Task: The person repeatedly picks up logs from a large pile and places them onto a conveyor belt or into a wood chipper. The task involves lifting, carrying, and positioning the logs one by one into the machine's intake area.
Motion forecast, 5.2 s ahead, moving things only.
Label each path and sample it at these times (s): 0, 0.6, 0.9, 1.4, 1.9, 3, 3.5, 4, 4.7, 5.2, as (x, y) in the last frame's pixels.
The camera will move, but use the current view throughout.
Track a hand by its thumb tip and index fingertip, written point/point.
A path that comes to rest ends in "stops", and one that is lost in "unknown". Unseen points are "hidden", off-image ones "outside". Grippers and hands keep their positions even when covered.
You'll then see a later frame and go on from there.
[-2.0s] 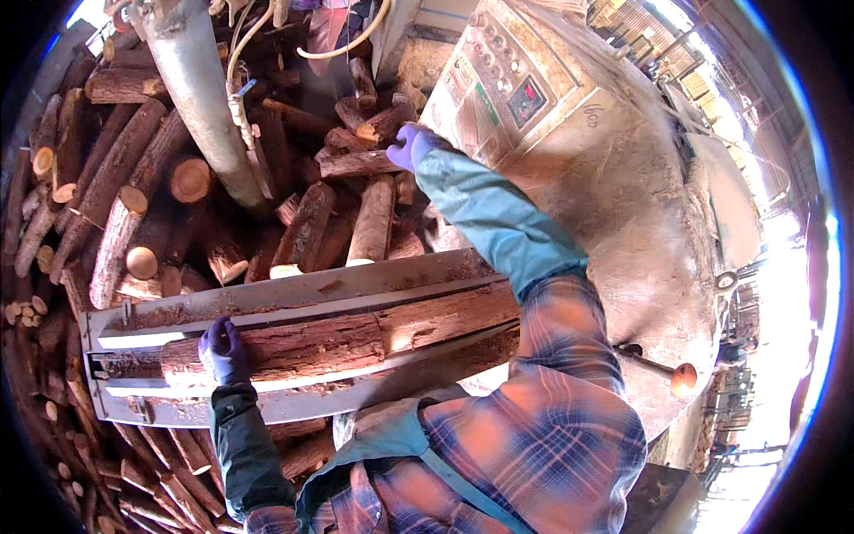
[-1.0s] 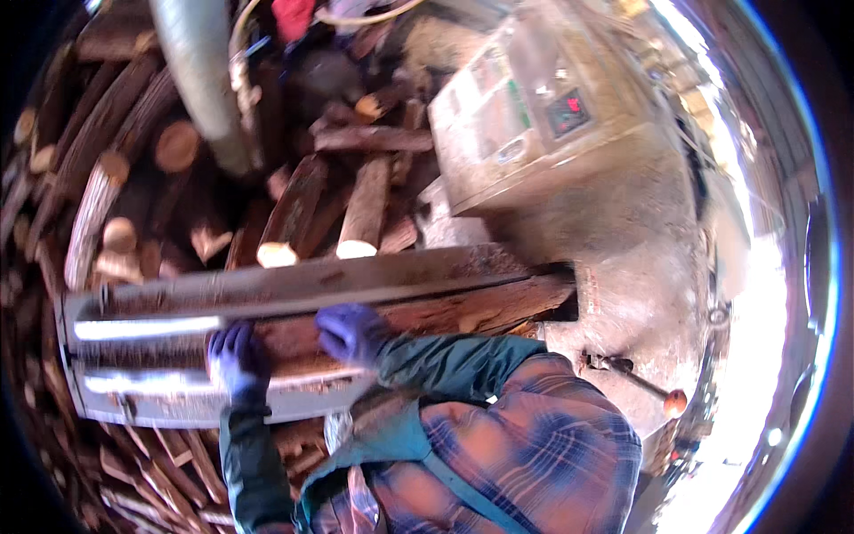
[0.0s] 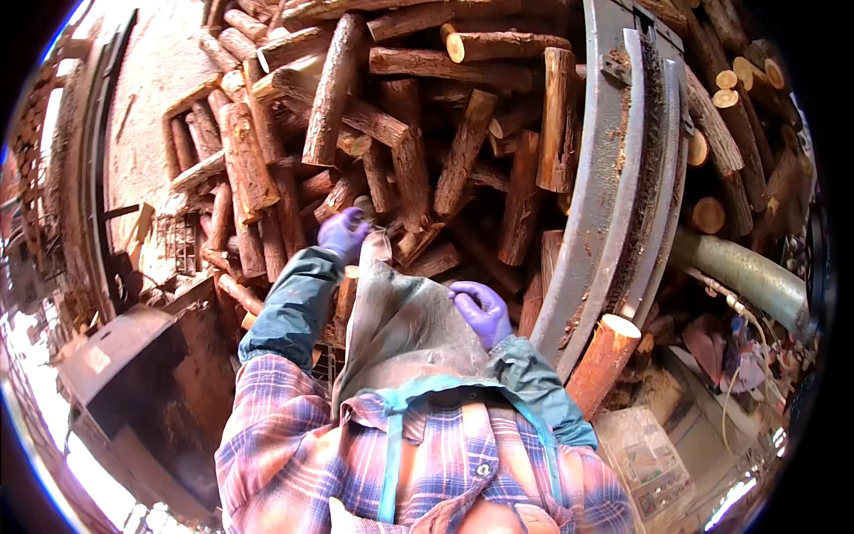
brown log with flaky bark: (344, 111) (347, 102) (331, 107) (345, 240) (673, 383) (538, 256) (538, 256) (538, 256) hidden hidden
thick reddish log with a knot: (407, 154) (407, 154) (407, 154) (407, 154) (407, 154) (405, 142) (366, 203) (403, 263) (649, 337) (628, 322)
left hand: (367, 226)/(360, 214) (371, 155)/(378, 149) (349, 142)/(370, 146) (325, 270)/(340, 279) (529, 352)/(544, 333) (332, 216)/(330, 212) (343, 192)/(361, 195) (411, 331)/(418, 311) (552, 445)/(579, 434) (412, 345)/(405, 335)
right hand: (460, 298)/(455, 289) (395, 122)/(406, 118) (352, 135)/(365, 141) (350, 201)/(324, 203) (662, 327)/(691, 291) (405, 77)/(423, 94) (398, 196)/(403, 196) (413, 251)/(390, 253) (666, 342)/(666, 325) (626, 358)/(636, 352)

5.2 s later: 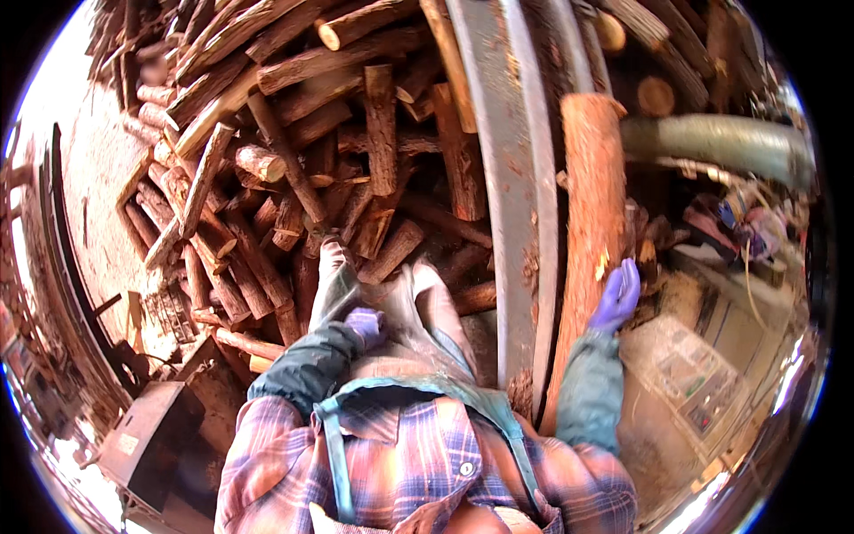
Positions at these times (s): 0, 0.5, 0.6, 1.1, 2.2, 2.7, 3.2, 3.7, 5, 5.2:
thick reddish log with a knot: (591, 227) (426, 123) (426, 123) (426, 123) (426, 123) (426, 123) hidden hidden hidden hidden
slim rough brown log: (380, 129) (380, 129) (391, 132) (366, 209) (639, 195) (588, 158) (583, 217) stops
log with a pale stripped streak: (260, 163) (260, 163) (260, 163) (260, 163) (260, 163) (260, 163) (258, 179) (212, 190) (571, 98) (561, 60)
left hand: (393, 332)/(385, 325) (343, 296)/(348, 292) (336, 285)/(343, 281) (329, 196)/(344, 194) (675, 90)/(679, 77) (334, 260)/(335, 264) (266, 174)/(264, 182) (218, 206)/(236, 205) (459, 302)/(461, 284) (403, 238)/(403, 218)
right hand: (612, 269)/(622, 258) (365, 93)/(381, 78) (368, 84)/(384, 71) (386, 199)/(381, 204) (651, 165)/(688, 113) (569, 204)/(602, 183) (342, 246)/(345, 244) (294, 209)/(291, 223) (573, 139)/(598, 121) (537, 132)/(560, 112)

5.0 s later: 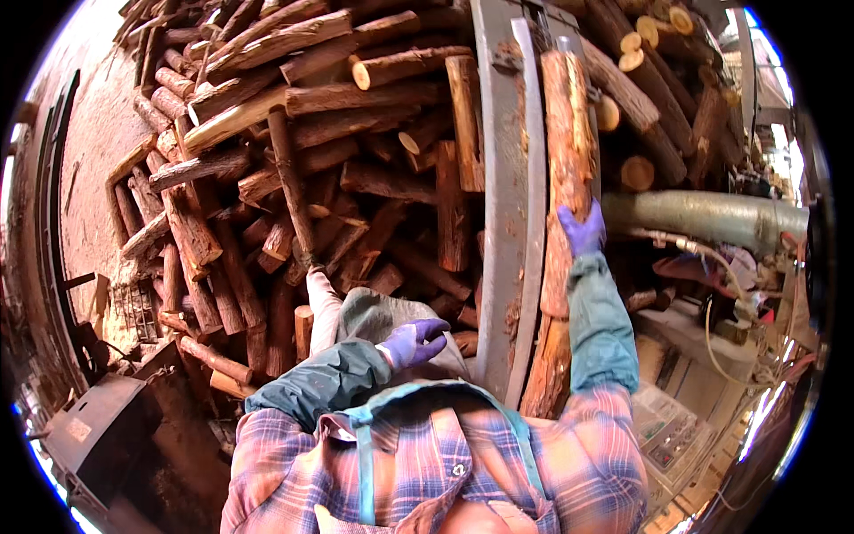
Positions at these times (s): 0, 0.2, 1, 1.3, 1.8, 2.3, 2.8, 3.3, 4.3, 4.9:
log with a pale stripped streak: (567, 174) (567, 142) (566, 264) (566, 264) (566, 264) (566, 264) (566, 264) hidden hidden hidden
long reddish-brown log: (360, 96) (360, 96) (394, 141) (389, 214) (419, 166) (546, 92) (561, 118) (564, 271) stops
brown bark-covered log: hidden hidden (404, 80) (404, 80) (404, 80) (404, 80) (404, 80) (411, 74) (392, 205) (589, 87)
left hand: (447, 341)/(449, 325) (404, 277)/(405, 259) (331, 156)/(341, 162) (343, 205)/(362, 223) (425, 166)/(435, 152) (421, 312)/(421, 302) (442, 303)/(439, 293) (362, 169)/(362, 169) (366, 194)/(391, 200) (494, 138)/(500, 133)
right hand: (564, 209)/(587, 196) (537, 201)/(558, 186) (374, 146)/(365, 153) (388, 209)/(373, 217) (448, 228)/(437, 195) (552, 140)/(596, 121) (544, 161)/(564, 141) (379, 101)/(394, 119) (404, 235)/(389, 236) (583, 79)/(594, 73)

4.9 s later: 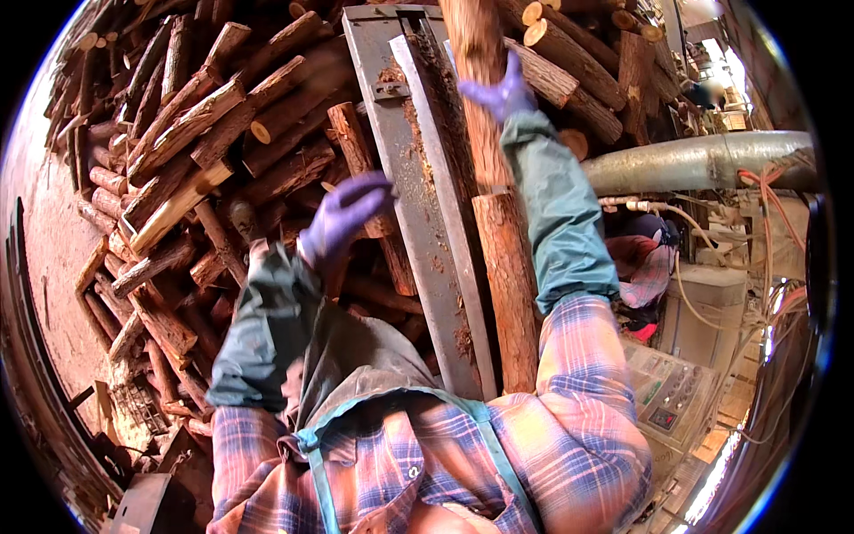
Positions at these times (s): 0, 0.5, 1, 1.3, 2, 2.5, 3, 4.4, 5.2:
brown bark-covered log: (480, 87) (452, 127) (452, 127) (452, 127) (452, 127) (452, 127) (452, 127) hidden hidden
yellowish partly peeled log: (355, 158) (355, 158) (360, 169) (335, 164) (316, 296) (334, 270) (324, 300) (399, 107) (399, 107)
long log with pale stringy bark: (187, 127) (187, 127) (187, 127) (187, 127) (187, 127) (187, 127) (187, 127) (187, 127) (159, 203)
left hand: (374, 198)/(386, 183) (345, 287)/(345, 281) (290, 217)/(295, 215) (279, 191)/(289, 194) (293, 244)/(283, 236) (323, 288)/(314, 290) (304, 269)/(301, 270) (282, 237)/(286, 234) (159, 212)/(179, 204)
right hand: (468, 83)/(484, 68) (367, 159)/(380, 137) (382, 105)/(400, 115) (339, 144)/(352, 135) (342, 273)/(337, 296) (340, 271)/(324, 276) (334, 301)/(310, 314) (252, 130)/(263, 127) (200, 190)/(208, 201)

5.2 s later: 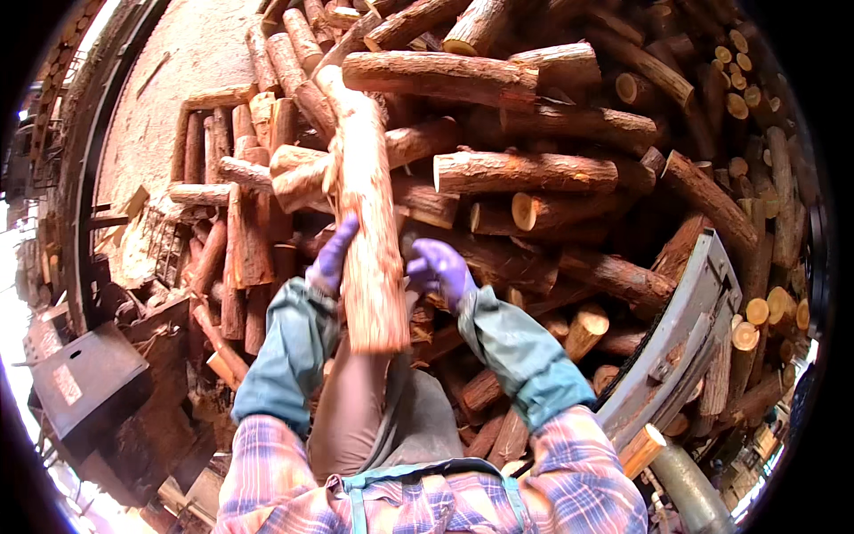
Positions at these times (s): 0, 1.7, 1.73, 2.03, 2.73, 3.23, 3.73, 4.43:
long log with pale stringy bark: (367, 214) (654, 433) (656, 434) (647, 441) (647, 441) (647, 441) (647, 441) hidden
knotty reddish log: (524, 172) (524, 172) (524, 172) (524, 172) (541, 211) (463, 385) (691, 399) (558, 500)
left hand: (356, 220)/(387, 226) (507, 436)/(507, 426) (505, 431)/(505, 421) (479, 271)/(464, 239) (509, 258)/(494, 228) (482, 356)/(494, 357) (700, 443)/(707, 419) (485, 414)/(485, 404)
right hand: (427, 241)/(419, 245) (640, 447)/(667, 443) (644, 448)/(669, 447) (512, 345)/(523, 325) (561, 230)/(533, 205) (485, 443)/(469, 417) (713, 436)/(728, 398) (615, 371)/(653, 347)

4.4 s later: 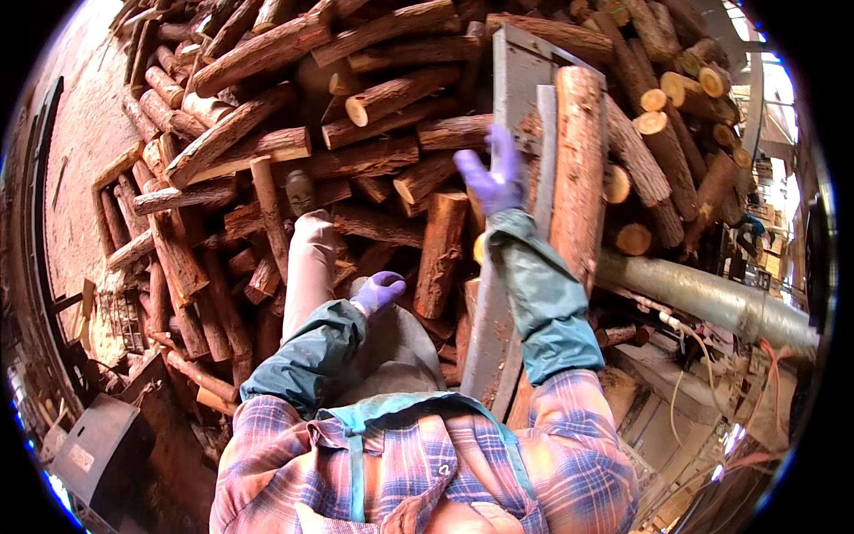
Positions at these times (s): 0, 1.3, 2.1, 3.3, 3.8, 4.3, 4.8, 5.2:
smooth reddish log: (400, 93) (391, 97) (362, 200) (574, 198) (574, 229) stops
slender dark brown log: (387, 123) (387, 123) (387, 123) (387, 123) (387, 123) (399, 122) (383, 265) (505, 192)
left hand: (404, 284)/(403, 278) (369, 106)/(355, 96) (358, 165)/(376, 182) (425, 314)/(427, 305) (342, 156)/(329, 144) (360, 153)/(351, 150) (372, 241)/(383, 249) (511, 164)/(513, 140)
right hand: (461, 156)/(496, 127) (391, 151)/(385, 159) (364, 247)/(370, 240) (564, 244)/(601, 222) (367, 204)/(373, 200) (379, 139)/(365, 149) (384, 298)/(372, 295) (518, 221)/(522, 180)

